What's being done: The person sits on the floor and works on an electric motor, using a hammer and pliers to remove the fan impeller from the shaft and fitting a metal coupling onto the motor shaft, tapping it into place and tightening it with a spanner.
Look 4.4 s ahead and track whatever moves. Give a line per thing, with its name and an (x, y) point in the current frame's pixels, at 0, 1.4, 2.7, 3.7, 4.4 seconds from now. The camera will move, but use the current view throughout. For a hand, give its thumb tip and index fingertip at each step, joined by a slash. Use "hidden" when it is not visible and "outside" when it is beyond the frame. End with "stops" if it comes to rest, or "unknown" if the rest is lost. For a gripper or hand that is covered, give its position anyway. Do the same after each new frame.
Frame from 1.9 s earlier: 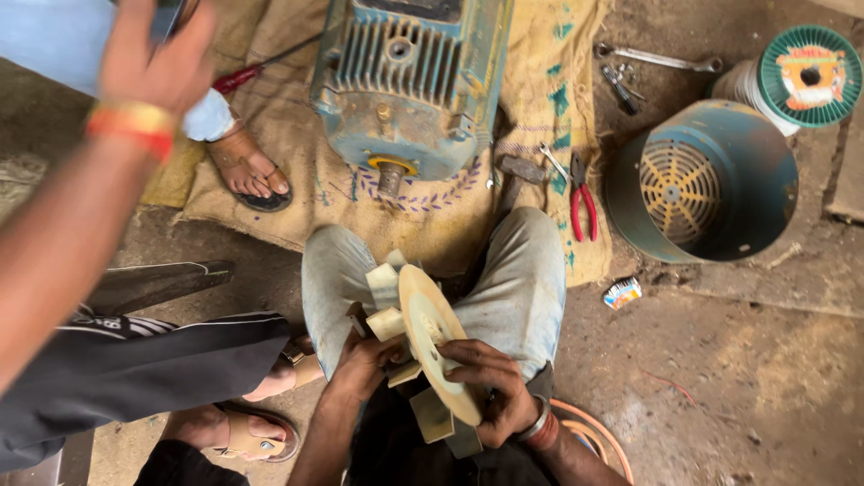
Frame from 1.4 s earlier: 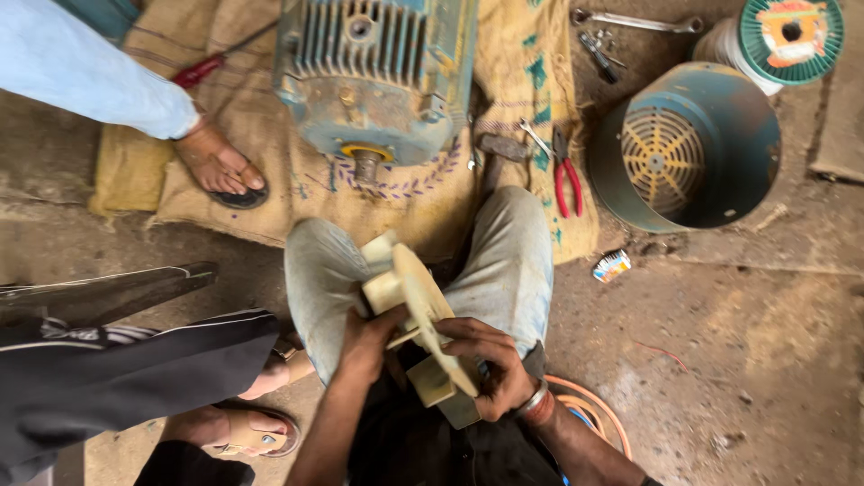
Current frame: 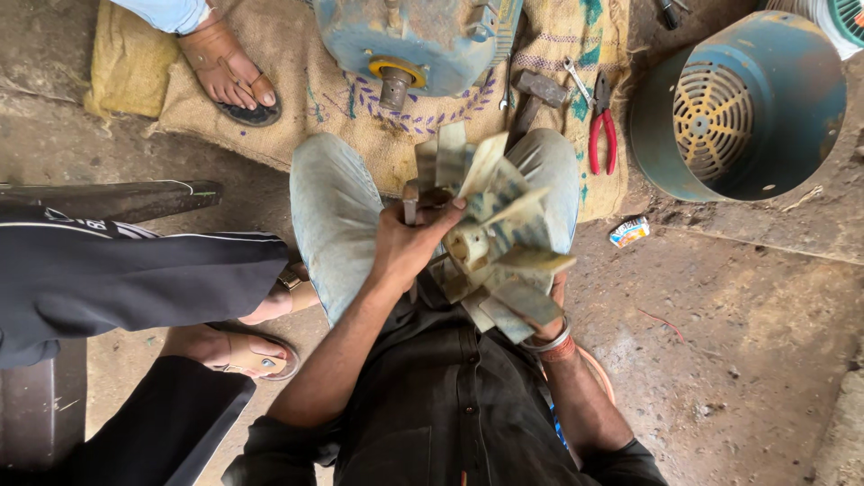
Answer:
cream plastic fan impeller: (489, 240) (495, 260) (537, 251) (519, 271) (527, 259)
flat metal file: (410, 204) (448, 238) (510, 257) (493, 296) (498, 281)
left hand: (455, 209)/(454, 206) (477, 240)/(470, 254) (527, 284)/(524, 238) (519, 302)/(507, 253) (524, 290)/(513, 241)
right hand: (561, 262)/(514, 248) (697, 5)/outside (583, 278)/(578, 264) (562, 298)/(542, 282) (555, 280)/(552, 270)

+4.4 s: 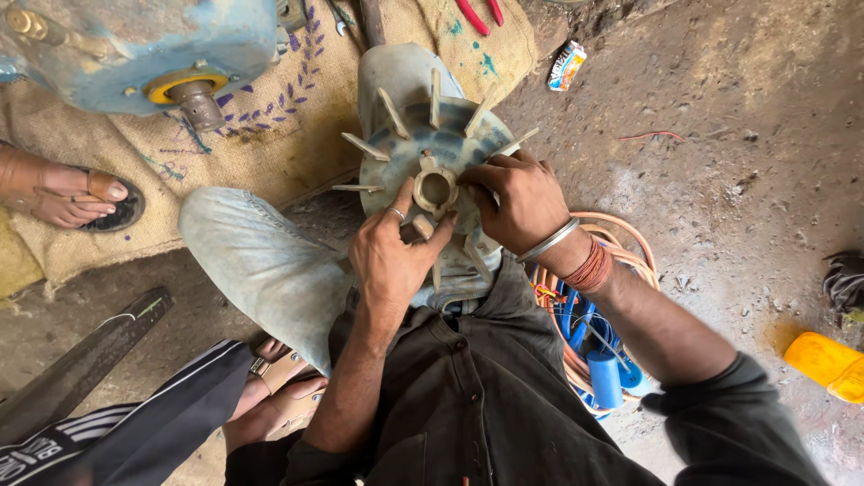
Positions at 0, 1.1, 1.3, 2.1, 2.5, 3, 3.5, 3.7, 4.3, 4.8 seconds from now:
cream plastic fan impeller: (435, 186) (438, 200) (435, 202) (434, 205) (443, 200) (460, 155) (435, 130) (427, 132) (412, 126) (412, 126)
red-handled pliers: (478, 12) (478, 12) (478, 12) (478, 12) (478, 12) (478, 12) (478, 12) (478, 12) (478, 12) outside
flat metal file: (421, 228) (418, 242) (414, 245) (411, 248) (427, 250) (356, 178) (307, 58) (331, 68) (306, 98) (306, 98)
thin metal pin: hidden hidden hidden hidden hidden hidden hidden hidden (348, 176) (312, 170)
left hand: (453, 219)/(410, 177) (451, 232)/(414, 190) (449, 234)/(411, 192) (446, 237)/(411, 194) (455, 239)/(421, 190) (396, 164)/(376, 151) (332, 80)/(312, 45) (321, 75)/(317, 67) (354, 198)/(350, 181) (326, 200)/(320, 175)
right hand: (475, 191)/(467, 182) (481, 211)/(466, 198) (468, 210)/(464, 199) (472, 218)/(463, 202) (486, 210)/(484, 196) (497, 161)/(496, 153) (431, 199)/(429, 186) (446, 180)/(447, 170) (455, 3)/(445, 24) outside

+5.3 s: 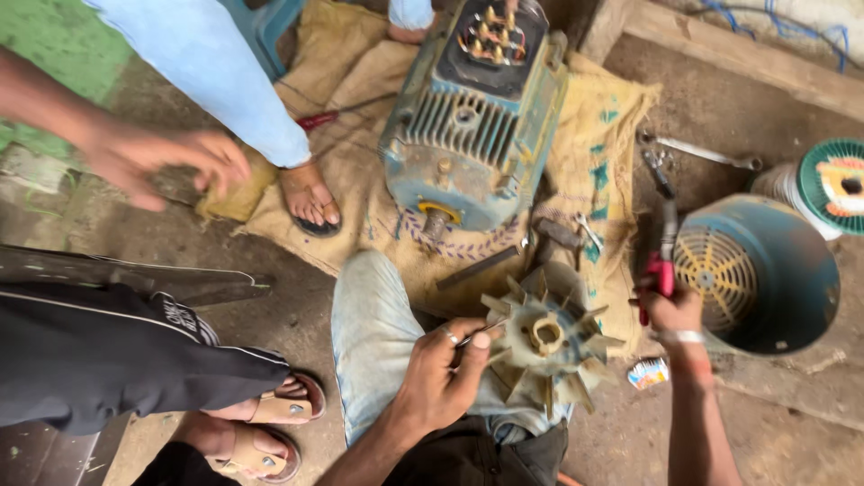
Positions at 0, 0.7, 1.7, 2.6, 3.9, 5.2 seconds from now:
red-handled pliers: (663, 263) (602, 416) (601, 408) (578, 401) (536, 395) (560, 370)
thin metal pin: (486, 331) hidden hidden (558, 411) (518, 398) (483, 358)
left hand: (488, 338)/(494, 327) (566, 431)/(581, 407) (588, 469)/(582, 407) (547, 425)/(548, 403) (510, 404)/(503, 399) (477, 366)/(487, 355)
right hand: (643, 287)/(639, 272) (557, 424)/(566, 391) (569, 387)/(583, 371) (545, 412)/(555, 375) (526, 407)/(515, 380) (565, 390)/(566, 381)

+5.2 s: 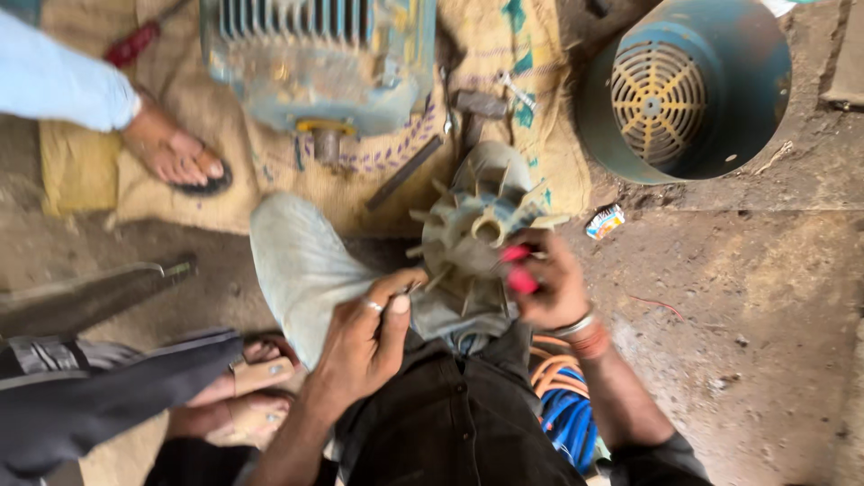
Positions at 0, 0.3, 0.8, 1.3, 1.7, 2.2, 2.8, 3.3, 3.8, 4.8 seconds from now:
cream plastic fan impeller: (486, 232) (486, 232) (486, 232) (486, 248) (477, 297) (473, 313) (481, 309) (492, 287) (492, 240) (669, 93)
red-handled pliers: (502, 265) (571, 146) (554, 157) stops
thin metal pin: (409, 288) (409, 284) (491, 272) (532, 245) (524, 264) (514, 289) (502, 319) (498, 321) hidden hidden
left hand: (403, 300)/(414, 281) (411, 293)/(421, 282) (481, 272)/(481, 265) (482, 288)/(458, 210) (473, 339)/(474, 266) (471, 353)/(477, 283) (473, 351)/(485, 279) (486, 323)/(490, 307) (325, 273)/(335, 283) (356, 274)/(360, 261)
right hand: (516, 277)/(515, 269) (568, 172)/(567, 159) (507, 292)/(511, 274) (538, 262)/(537, 250) (519, 314)/(515, 309) (509, 350)/(501, 323) (515, 341)/(508, 322) (505, 338)/(505, 323) (532, 284)/(536, 264) (529, 187)/(519, 185)

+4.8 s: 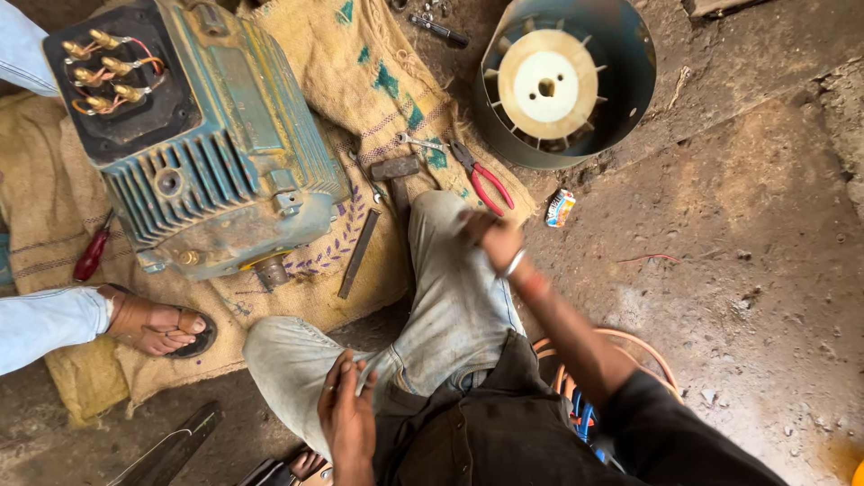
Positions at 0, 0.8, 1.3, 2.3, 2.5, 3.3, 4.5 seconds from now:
long ring spanner: outside outside outside outside outside (402, 195) (379, 189)
left hand: (347, 367)/(347, 351) (264, 315)/(256, 314) (304, 266)/(293, 274) (307, 293)/(312, 297) (304, 321)/(313, 319) (317, 249)/(276, 249) (318, 199)/(260, 190)
right hand: (468, 217)/(459, 218) (480, 45)/(484, 51) (430, 131)/(429, 147) (433, 5)/outside (437, 13)/outside (432, 186)/(433, 169) (453, 162)/(452, 155)

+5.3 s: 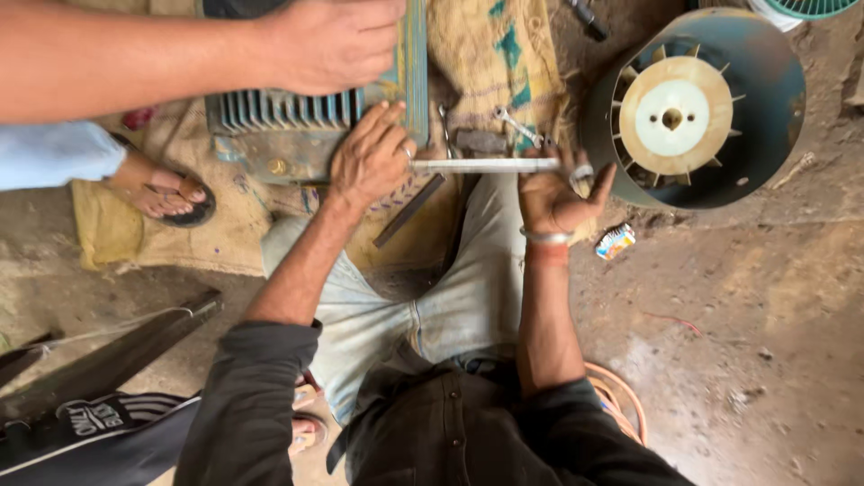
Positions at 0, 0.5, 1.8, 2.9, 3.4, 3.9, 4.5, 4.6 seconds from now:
long ring spanner: (493, 165) (436, 198) (398, 186) (487, 147) (457, 142) (413, 147) (266, 184) (301, 182)
left hand: (426, 159)/(401, 147) (406, 181)/(378, 122) (418, 135)/(418, 115) (443, 149)/(422, 127) (425, 145)/(416, 118) (425, 143)/(407, 109) (392, 206)/(373, 196) (379, 218)/(363, 208)
right hand: (617, 170)/(581, 161) (561, 178)/(520, 202) (573, 158)/(488, 171) unknown

